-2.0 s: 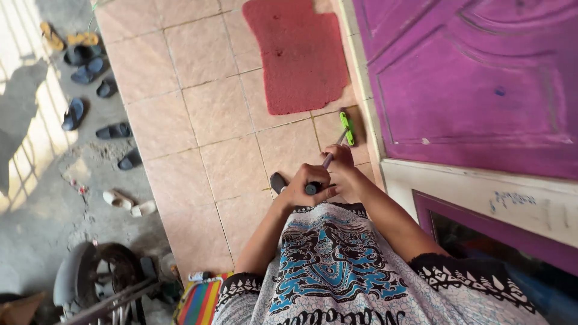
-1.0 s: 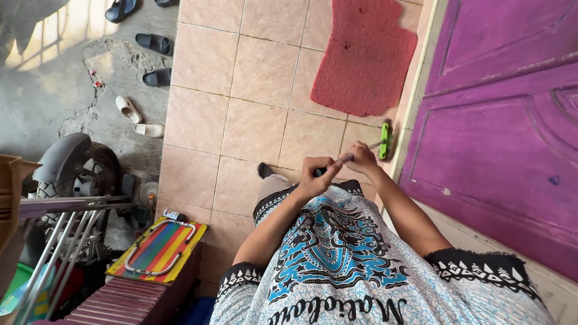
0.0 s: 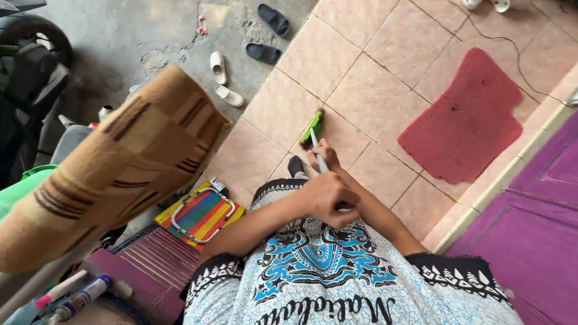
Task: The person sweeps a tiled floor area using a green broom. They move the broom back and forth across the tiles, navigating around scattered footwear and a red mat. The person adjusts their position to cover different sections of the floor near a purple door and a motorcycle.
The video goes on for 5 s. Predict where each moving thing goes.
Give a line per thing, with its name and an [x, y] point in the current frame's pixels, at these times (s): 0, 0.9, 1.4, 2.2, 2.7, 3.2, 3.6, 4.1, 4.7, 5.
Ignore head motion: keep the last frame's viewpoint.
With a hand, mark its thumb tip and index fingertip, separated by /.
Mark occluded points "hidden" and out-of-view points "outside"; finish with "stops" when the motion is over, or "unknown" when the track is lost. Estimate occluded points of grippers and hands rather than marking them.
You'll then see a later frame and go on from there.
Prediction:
green broom with grey handle: [312, 130] [327, 130] [354, 167] [293, 119] [384, 111] [448, 129] [455, 109] [394, 65] outside outside
left hand: [355, 213]/[343, 211] [333, 186]/[323, 190] [330, 156]/[312, 162] [331, 158]/[313, 155] [383, 139]/[365, 145] [447, 122]/[428, 125] [473, 101]/[457, 107] [381, 40]/[367, 46] [330, 45]/[320, 45] [335, 87]/[329, 84]
right hand: [310, 153]/[313, 156] [310, 160]/[315, 157] [312, 154]/[316, 154] [288, 135]/[293, 134] [341, 130]/[347, 134] [399, 129]/[400, 130] [401, 125]/[407, 129] [357, 82]/[361, 84] [303, 54]/[304, 56] [299, 53]/[301, 53]

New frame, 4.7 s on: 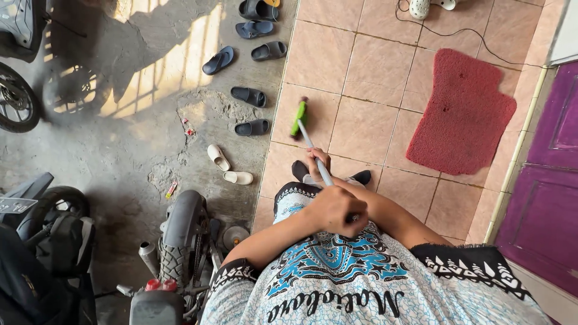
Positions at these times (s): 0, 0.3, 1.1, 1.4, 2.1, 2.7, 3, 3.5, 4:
green broom with grey handle: [299, 121] [278, 111] [458, 174] [467, 170] [376, 136] [297, 109] [280, 111] [254, 122] [314, 65]
left hand: [362, 218]/[352, 217] [371, 226]/[364, 223] [432, 190]/[417, 196] [448, 198]/[430, 199] [314, 136]/[296, 139] [296, 146]/[282, 153] [312, 171]/[299, 174] [321, 170]/[318, 173] [325, 193]/[320, 195]
right hand: [309, 156]/[311, 158] [307, 159]/[308, 159] [388, 170]/[393, 172] [401, 174]/[405, 171] [314, 138]/[320, 146] [279, 137]/[287, 142] [282, 138]/[288, 135] [283, 149]/[284, 144] [311, 131]/[313, 133]

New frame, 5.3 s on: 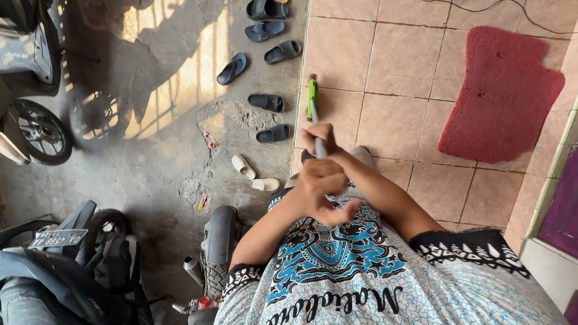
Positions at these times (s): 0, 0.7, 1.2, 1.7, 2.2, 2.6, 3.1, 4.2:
green broom with grey handle: [312, 100] [493, 67] [482, 46] [353, 13] [304, 1] outside [378, 14] outside
left hand: [354, 202]/[330, 195] [435, 114]/[420, 121] [455, 93]/[442, 99] [390, 58]/[372, 65] [362, 49]/[348, 51] [335, 25]/[321, 33] [319, 33]/[310, 40] [349, 12]/[336, 25]
right hand: [302, 132]/[316, 141] [409, 110]/[414, 110] [421, 86]/[430, 81] [337, 67]/[344, 71] [315, 58]/[317, 67] [340, 31]/[345, 32] [323, 55]/[332, 57] [359, 29]/[366, 37]

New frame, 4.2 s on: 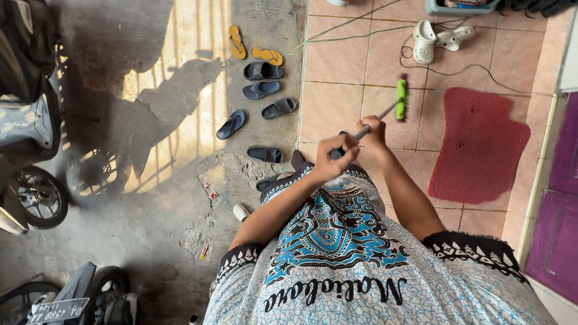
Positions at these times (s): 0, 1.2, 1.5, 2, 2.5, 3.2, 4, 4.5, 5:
green broom with grey handle: [400, 100] [341, 71] [432, 56] [496, 44] [485, 46] [406, 45] [267, 41] [368, 18] [357, 35]
left hand: [358, 150]/[348, 157] [406, 198]/[399, 193] [449, 167]/[449, 157] [448, 81]/[448, 79] [423, 83]/[425, 75] [406, 38]/[399, 32] [359, 54]/[342, 71] [337, 57]/[322, 71] [315, 44]/[305, 64]
right hand: [358, 121]/[365, 128] [352, 121]/[355, 128] [406, 105]/[411, 111] [431, 85]/[438, 89] [412, 95]/[413, 80] [372, 87]/[373, 78] [280, 93]/[283, 92] [344, 78]/[344, 73] [324, 75]/[324, 68]

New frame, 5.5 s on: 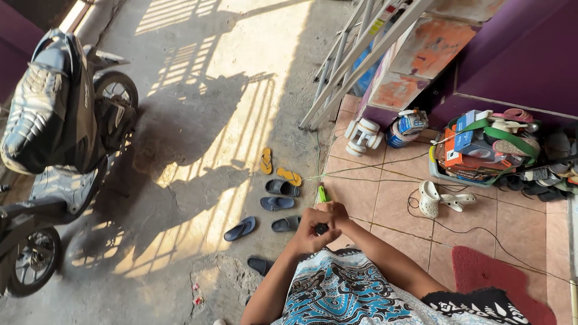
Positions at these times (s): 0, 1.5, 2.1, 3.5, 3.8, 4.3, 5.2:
green broom with grey handle: [322, 196] [507, 253] [537, 256] outside outside outside outside
left hand: [338, 232]/[325, 234] [458, 275]/[478, 278] [448, 268]/[447, 267] [401, 296]/[400, 294] [423, 307]/[429, 304] [375, 306]/[380, 303] [320, 322]/[325, 320]
right hand: [314, 217]/[318, 213] [481, 280]/[488, 283] [536, 288]/[527, 284] outside outside outside outside

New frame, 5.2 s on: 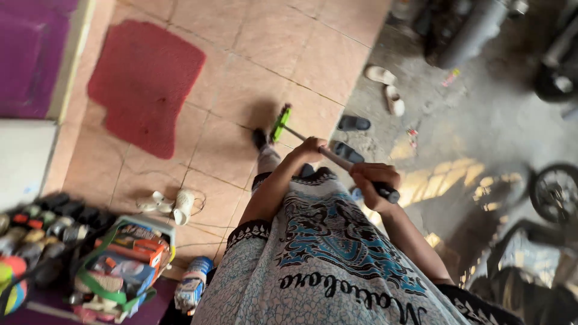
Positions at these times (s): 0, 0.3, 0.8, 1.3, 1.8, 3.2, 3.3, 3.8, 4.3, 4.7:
green broom with grey handle: [281, 125] [213, 73] [187, 38] [286, 71] [340, 107] [207, 43] [220, 46] [311, 86] [336, 91] outside
left hand: [326, 150]/[321, 150] [284, 115]/[283, 114] [253, 84]/[257, 82] [332, 109]/[330, 111] [376, 133]/[368, 134] [262, 91]/[260, 92] [271, 95]/[269, 95] [332, 122]/[329, 122] [351, 120]/[348, 121] [320, 58]/[316, 58]
right hand: [359, 175]/[359, 182] [318, 127]/[330, 140] [259, 75]/[260, 84] [358, 98]/[352, 102] [407, 135]/[400, 137] [276, 96]/[281, 105] [284, 100]/[289, 108] [350, 124]/[355, 130] [399, 126]/[400, 134] [371, 68]/[377, 80]

